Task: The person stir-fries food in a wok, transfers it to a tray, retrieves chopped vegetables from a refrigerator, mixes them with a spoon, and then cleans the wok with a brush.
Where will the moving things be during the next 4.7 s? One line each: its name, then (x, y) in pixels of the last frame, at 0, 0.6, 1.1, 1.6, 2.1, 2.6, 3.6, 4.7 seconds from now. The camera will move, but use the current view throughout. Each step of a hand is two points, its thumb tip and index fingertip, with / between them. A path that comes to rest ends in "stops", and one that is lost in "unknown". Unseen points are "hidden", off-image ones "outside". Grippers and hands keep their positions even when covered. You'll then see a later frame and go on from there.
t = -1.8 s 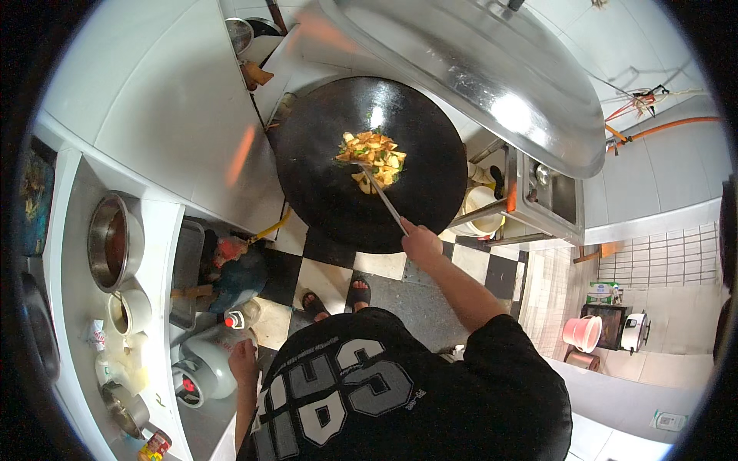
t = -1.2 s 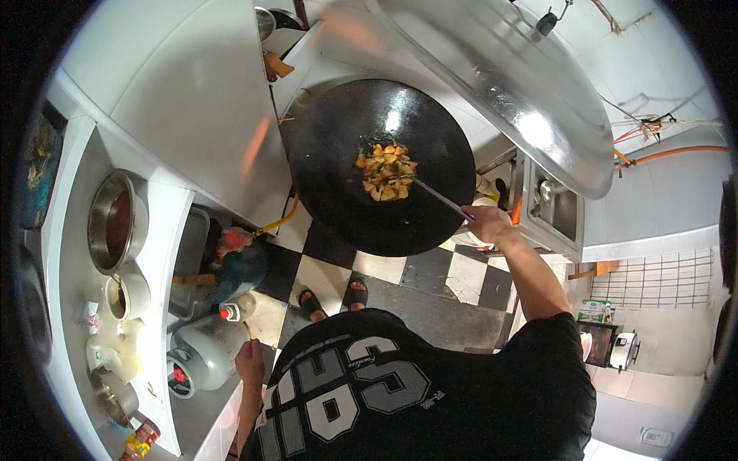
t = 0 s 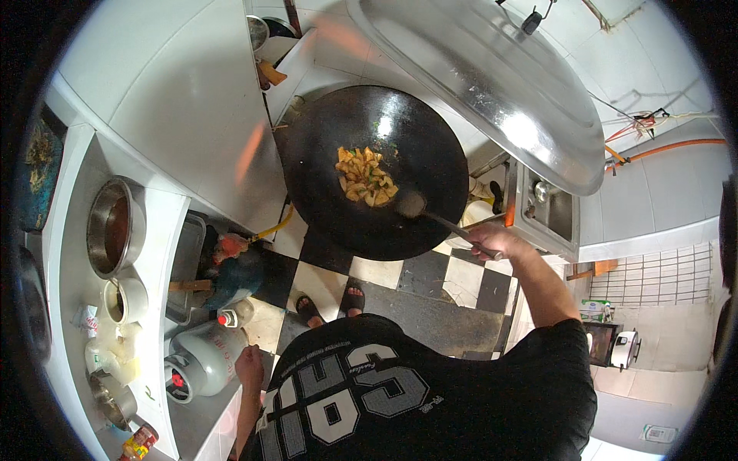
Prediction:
long metal spatula: (439, 220) (397, 197) (382, 236) (374, 210) (402, 177) (391, 157) (398, 182) (384, 171)
left hand: (256, 346)/(257, 352) (243, 355)/(249, 362) (252, 347)/(253, 353) (249, 349)/(249, 352) (249, 360)/(252, 365) (250, 360)/(254, 365) (241, 360)/(244, 365) (237, 372)/(235, 373)
right hand: (467, 237)/(469, 245) (403, 236)/(401, 235) (416, 294)/(415, 273) (399, 256)/(397, 235) (431, 216)/(425, 197) (415, 200)/(411, 181) (426, 213)/(420, 202) (414, 209)/(408, 192)

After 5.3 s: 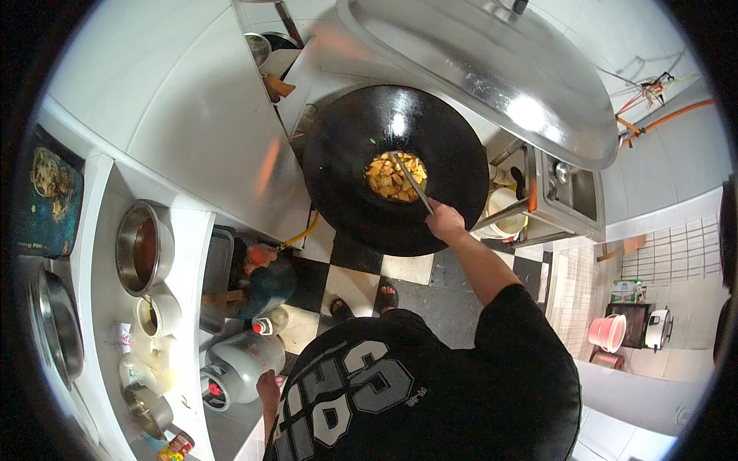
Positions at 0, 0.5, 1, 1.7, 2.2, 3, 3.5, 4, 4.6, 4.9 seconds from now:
long metal spatula: (412, 180) (420, 180) (408, 193) (415, 192) (422, 213) stops
left hand: (277, 374)/(277, 376) (285, 378)/(284, 380) (278, 369)/(277, 370) (257, 357)/(261, 357) (324, 295)/(325, 304) outside (485, 380)/(468, 379) (421, 304)/(407, 307) (430, 393)/(421, 388) (425, 395)/(414, 393)
right hand: (433, 218)/(430, 201) (453, 216)/(446, 200) (450, 233)/(440, 218) (428, 236)/(427, 221) (418, 311)/(425, 320) (455, 396)/(456, 390) (450, 418)/(449, 415) (449, 454)/(442, 451) outside outside

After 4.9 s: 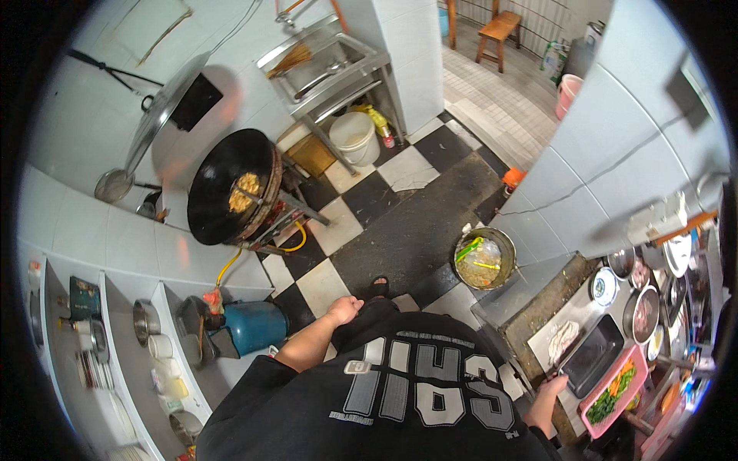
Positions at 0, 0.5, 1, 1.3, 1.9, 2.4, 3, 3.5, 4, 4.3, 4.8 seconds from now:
black rectangular tray: (592, 355) (489, 283) (444, 218) (433, 197) (421, 201) (392, 222) (282, 196) (282, 178) (308, 106) (300, 182) (375, 219)
left hand: (363, 303)/(359, 309) (343, 290)/(338, 300) (345, 228)/(343, 236) (355, 230)/(352, 237) (354, 253)/(346, 257) (340, 262)/(341, 269) (302, 221)/(299, 219) (296, 205)/(307, 215) (308, 292)/(319, 300) (310, 306)/(320, 313) (319, 256)/(333, 271)
right hand: (565, 372)/(559, 372) (484, 337)/(484, 334) (444, 254)/(438, 261) (442, 223)/(440, 231) (439, 213)/(449, 225) (417, 231)/(426, 237) (329, 220)/(335, 222) (332, 196)/(337, 205) (341, 123)/(346, 122) (339, 191)/(341, 192) (395, 252)/(389, 263)

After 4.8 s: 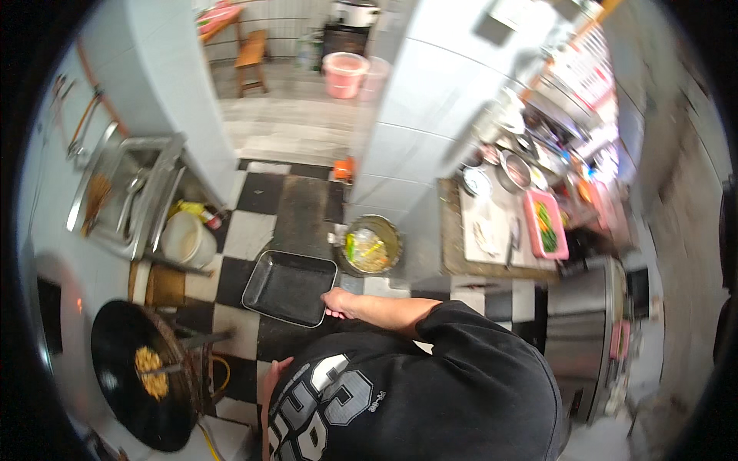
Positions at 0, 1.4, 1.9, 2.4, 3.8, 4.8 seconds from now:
black rectangular tray: (289, 288) (383, 263) (335, 295) (241, 395) (314, 437) (317, 419)
left hand: (272, 362)/(293, 361) (341, 337)/(348, 344) (344, 355)/(349, 357) (273, 410)/(276, 405) (342, 441)/(340, 439) (340, 426)/(339, 425)
right hand: (322, 299)/(327, 311) (409, 285)/(411, 294) (374, 297)/(382, 302) (276, 382)/(289, 381) (249, 376)/(257, 369) (214, 361)/(219, 362)

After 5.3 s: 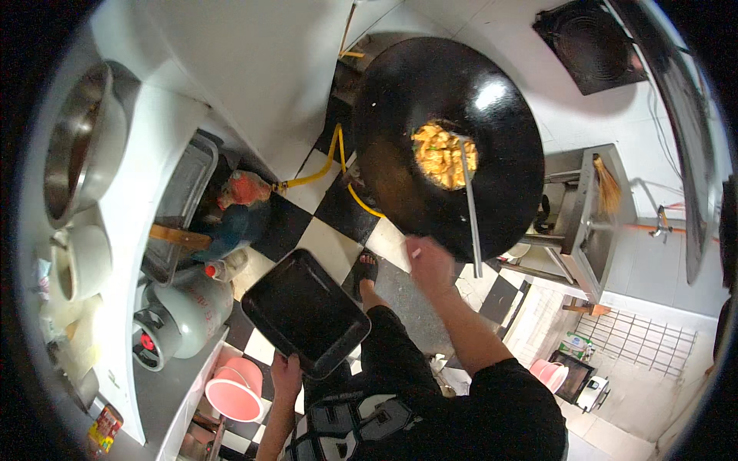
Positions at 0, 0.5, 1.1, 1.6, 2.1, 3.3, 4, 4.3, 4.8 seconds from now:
long metal spatula: (470, 202) (491, 186) (472, 208) (480, 202) (457, 216) (468, 190) (468, 234) (507, 255) (458, 181)
black rectangular tray: (306, 312) (361, 234) (376, 207) (391, 190) (399, 180) (380, 196) (390, 193) (388, 193) (379, 198)
stir-fried potato pieces: (444, 154) (444, 154) (447, 144) (447, 136) (426, 147) (443, 126) (382, 180) (379, 178) (370, 186)
left hand: (293, 357)/(291, 346) (332, 275)/(326, 267) (341, 243)/(333, 233) (350, 217)/(340, 208) (359, 200)/(350, 200) (339, 236)/(333, 229) (352, 229)/(348, 220) (348, 229)/(345, 215) (342, 236)/(339, 227)
right hand: (407, 251)/(412, 243) (490, 226)/(492, 223) (469, 226)/(465, 236) (478, 234)/(475, 245) (477, 270)/(480, 261) (468, 224)/(465, 231) (488, 304)/(493, 286) (513, 285)/(511, 293) (455, 206)/(450, 211)

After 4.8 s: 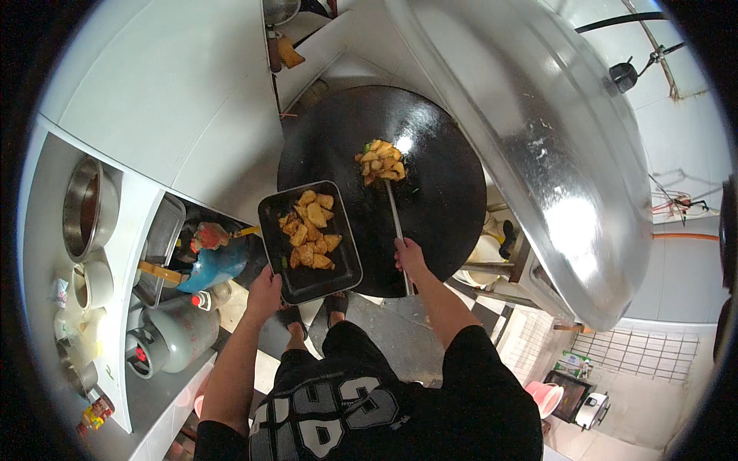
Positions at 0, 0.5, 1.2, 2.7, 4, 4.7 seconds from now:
long metal spatula: (395, 219) (409, 241) (364, 282) (416, 200) (393, 200) (385, 286)
right hand: (396, 243)/(393, 247) (421, 285)/(418, 285) (400, 349)/(408, 325) (424, 218)/(420, 213) (389, 228)/(386, 235) (422, 342)/(424, 341)

